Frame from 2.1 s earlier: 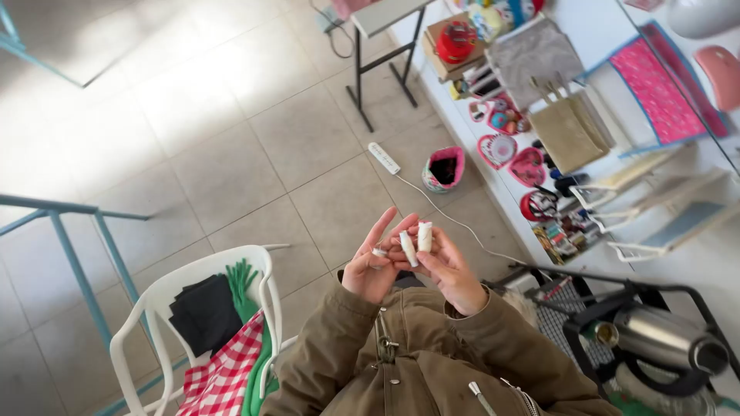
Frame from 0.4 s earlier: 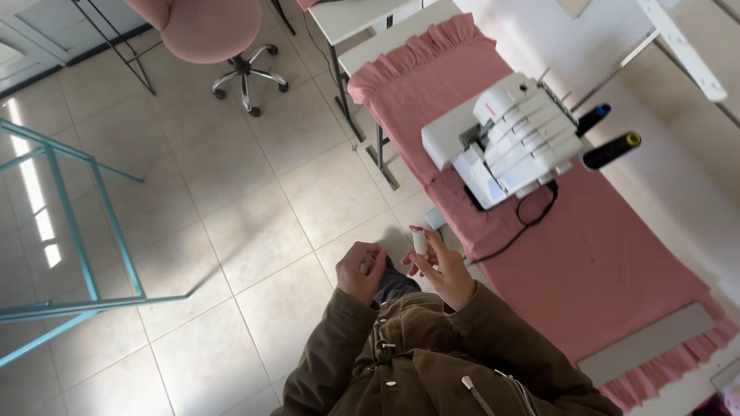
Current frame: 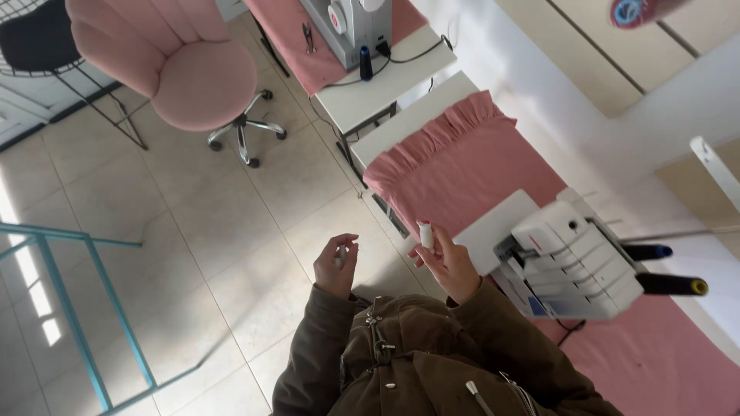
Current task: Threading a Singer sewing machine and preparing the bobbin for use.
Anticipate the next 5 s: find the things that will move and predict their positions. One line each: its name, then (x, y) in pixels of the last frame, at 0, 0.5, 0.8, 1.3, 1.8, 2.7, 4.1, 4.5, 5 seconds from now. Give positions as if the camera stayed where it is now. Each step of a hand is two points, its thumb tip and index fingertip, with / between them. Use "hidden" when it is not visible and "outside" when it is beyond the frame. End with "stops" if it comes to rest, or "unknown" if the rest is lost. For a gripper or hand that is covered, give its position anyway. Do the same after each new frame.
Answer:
cream thread spool: (425, 236) (378, 144) (380, 148) (395, 136) (295, 27) hidden outside stops
thin cream thread spool: (341, 257) (351, 111) (346, 91) (339, 57) stops
dark thread cone with blue core: (365, 62) (365, 62) (365, 62) (365, 62) (365, 62) (311, 55) (301, 128) (300, 95) (267, 56)
left hand: (354, 244)/(353, 239) (362, 137)/(374, 127) (373, 136)/(390, 126) (354, 87)/(360, 73) (254, 3)/outside outside (250, 24)/(256, 25) (238, 35)/(243, 37) (224, 19)/(230, 21)
right hand: (419, 249)/(420, 226) (372, 145)/(375, 146) (372, 145)/(372, 151) (387, 135)/(391, 141) (286, 25)/(296, 39) outside (250, 67)/(266, 72) (250, 25)/(256, 44) outside

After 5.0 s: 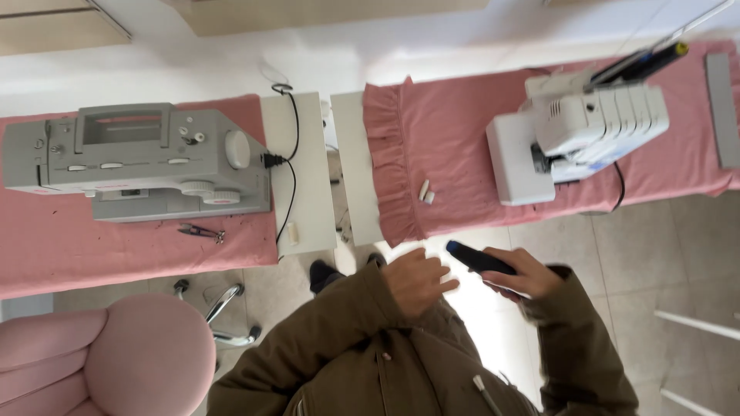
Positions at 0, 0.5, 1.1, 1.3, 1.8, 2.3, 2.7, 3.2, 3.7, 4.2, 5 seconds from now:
dark thread cone with blue core: (480, 260) (473, 275) (489, 202) (480, 196) (475, 213) (475, 213) (475, 213) (439, 222) (492, 197) (451, 189) (451, 189)
left hand: (440, 289)/(453, 283) (440, 286)/(447, 283) (425, 280)/(428, 277) (417, 282)/(425, 278) (250, 260)/(251, 245) (269, 264)/(270, 261) (235, 267)/(239, 256) (251, 254)/(257, 246) (270, 263)/(275, 257) (139, 212)/(130, 204) (143, 176)/(141, 165)
right hand: (490, 283)/(481, 266) (480, 284)/(468, 282) (480, 210)/(484, 190) (467, 198)/(477, 183) (473, 213)/(494, 204) (238, 233)/(229, 217) (241, 227)/(235, 213) (452, 223)/(449, 210) (478, 193)/(501, 185) (409, 201)/(432, 180) (268, 150)/(286, 132)

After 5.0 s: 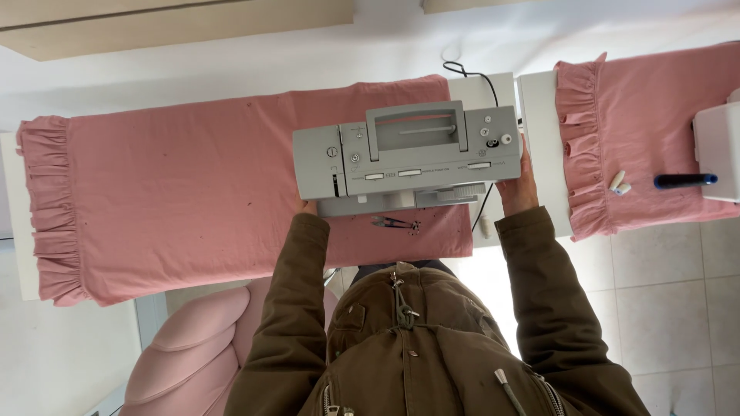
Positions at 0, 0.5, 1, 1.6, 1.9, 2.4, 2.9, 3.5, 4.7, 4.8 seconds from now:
cream thread spool: (484, 228) (482, 233) (525, 237) (538, 239) (541, 197) (406, 140) (394, 140) (406, 136) (413, 134) (421, 132)
left hand: (314, 185)/(307, 173) (272, 198)/(270, 191) (471, 261)/(469, 240) (493, 237)/(495, 234) (444, 224)/(444, 223) (368, 178)/(368, 180) (371, 174)/(371, 175) (376, 175)/(376, 175) (385, 182)/(386, 184) (393, 182)/(393, 183)
right hand: (527, 157)/(517, 133) (476, 230)/(488, 222) (527, 237)/(521, 218) (540, 239)/(535, 218) (546, 202)/(543, 182) (400, 148)/(390, 129) (393, 148)/(395, 134) (412, 141)/(394, 129) (421, 136)/(416, 122) (429, 138)/(431, 122)

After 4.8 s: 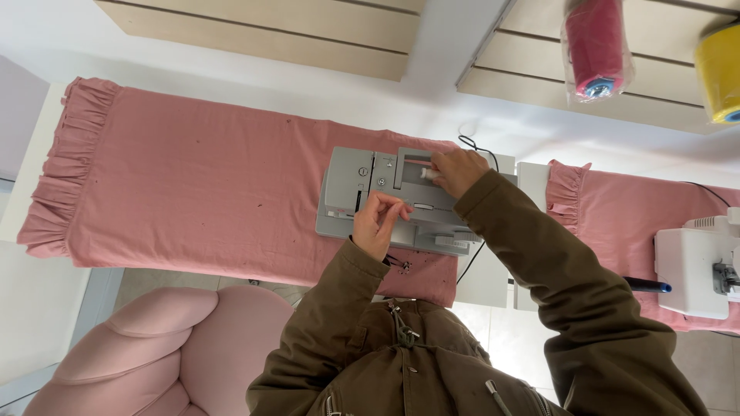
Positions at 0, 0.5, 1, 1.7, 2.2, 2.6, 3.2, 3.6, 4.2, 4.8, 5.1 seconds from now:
cream thread spool: (430, 173) (436, 174) (437, 173) (440, 177) (443, 182) (454, 177) stops
left hand: (397, 203)/(396, 205) (432, 213)/(431, 216) (431, 215)/(429, 217) (418, 212)/(420, 202) (424, 171)/(420, 170) (454, 197)/(457, 192) (512, 290)/(528, 281) (485, 290)/(496, 277) (426, 305)/(421, 292) (394, 274)/(396, 256) (429, 253)/(422, 240)
right hand: (435, 183)/(440, 170) (446, 183)/(447, 171) (448, 181)/(448, 170) (453, 185)/(447, 172) (454, 190)/(449, 178) (481, 195)/(471, 192) (515, 254)/(516, 257) (510, 249)/(512, 254) (475, 260)/(479, 253) (500, 315)/(501, 313) (510, 294)/(508, 293)

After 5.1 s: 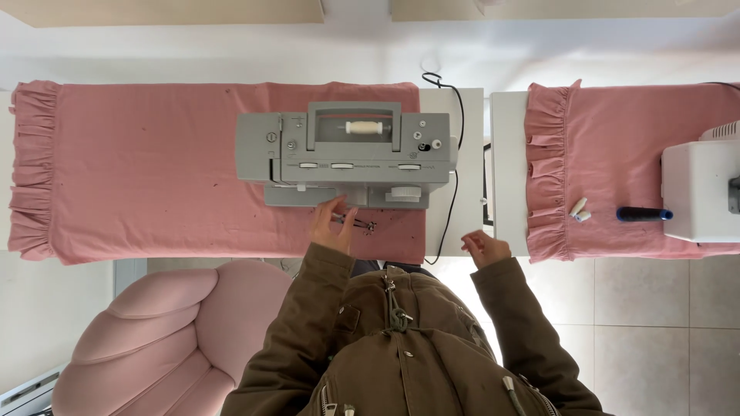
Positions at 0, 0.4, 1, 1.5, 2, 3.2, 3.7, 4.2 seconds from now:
left hand: (356, 212)/(347, 200) (374, 211)/(379, 207) (317, 223)/(319, 211) (338, 222)/(338, 186) (260, 165)/(262, 155) (279, 108)/(278, 101) (280, 105)/(280, 98) (276, 109)/(275, 100)
right hand: (465, 241)/(465, 239) (416, 227)/(413, 217) (343, 200)/(356, 192) (339, 209)/(343, 204) (289, 170)/(268, 142) (314, 132)/(298, 123) (313, 132)/(302, 124) (316, 135)/(295, 122)

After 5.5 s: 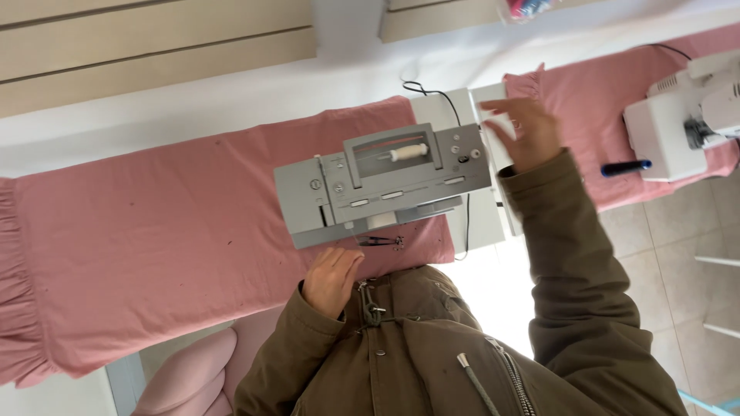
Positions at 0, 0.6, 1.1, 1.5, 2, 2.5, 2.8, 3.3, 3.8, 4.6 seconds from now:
small white spool cap: (456, 150) (451, 142) (375, 162) (381, 158) (388, 154) (388, 154) (388, 154) (388, 154) hidden hidden
pink swivel chair: (214, 370) (214, 370) (214, 370) (214, 370) (214, 370) (214, 370) (214, 370) (214, 370) (190, 400) outside
left hand: (360, 262)/(360, 259) (357, 259)/(357, 254) (356, 261)/(355, 259) (355, 264)/(353, 261) (356, 268)/(356, 264) (350, 244)/(351, 244) (308, 263)/(315, 253) (218, 404)/(180, 391) (214, 401)/(180, 400) outside
right hand: (485, 126)/(485, 107) (452, 149)/(448, 136) (380, 167)/(376, 157) (386, 164)/(387, 155) (382, 220)/(372, 211) (377, 254)/(369, 247) (401, 259)/(404, 254) (435, 285)/(436, 278) (421, 266)/(421, 260) (423, 254)/(421, 246)

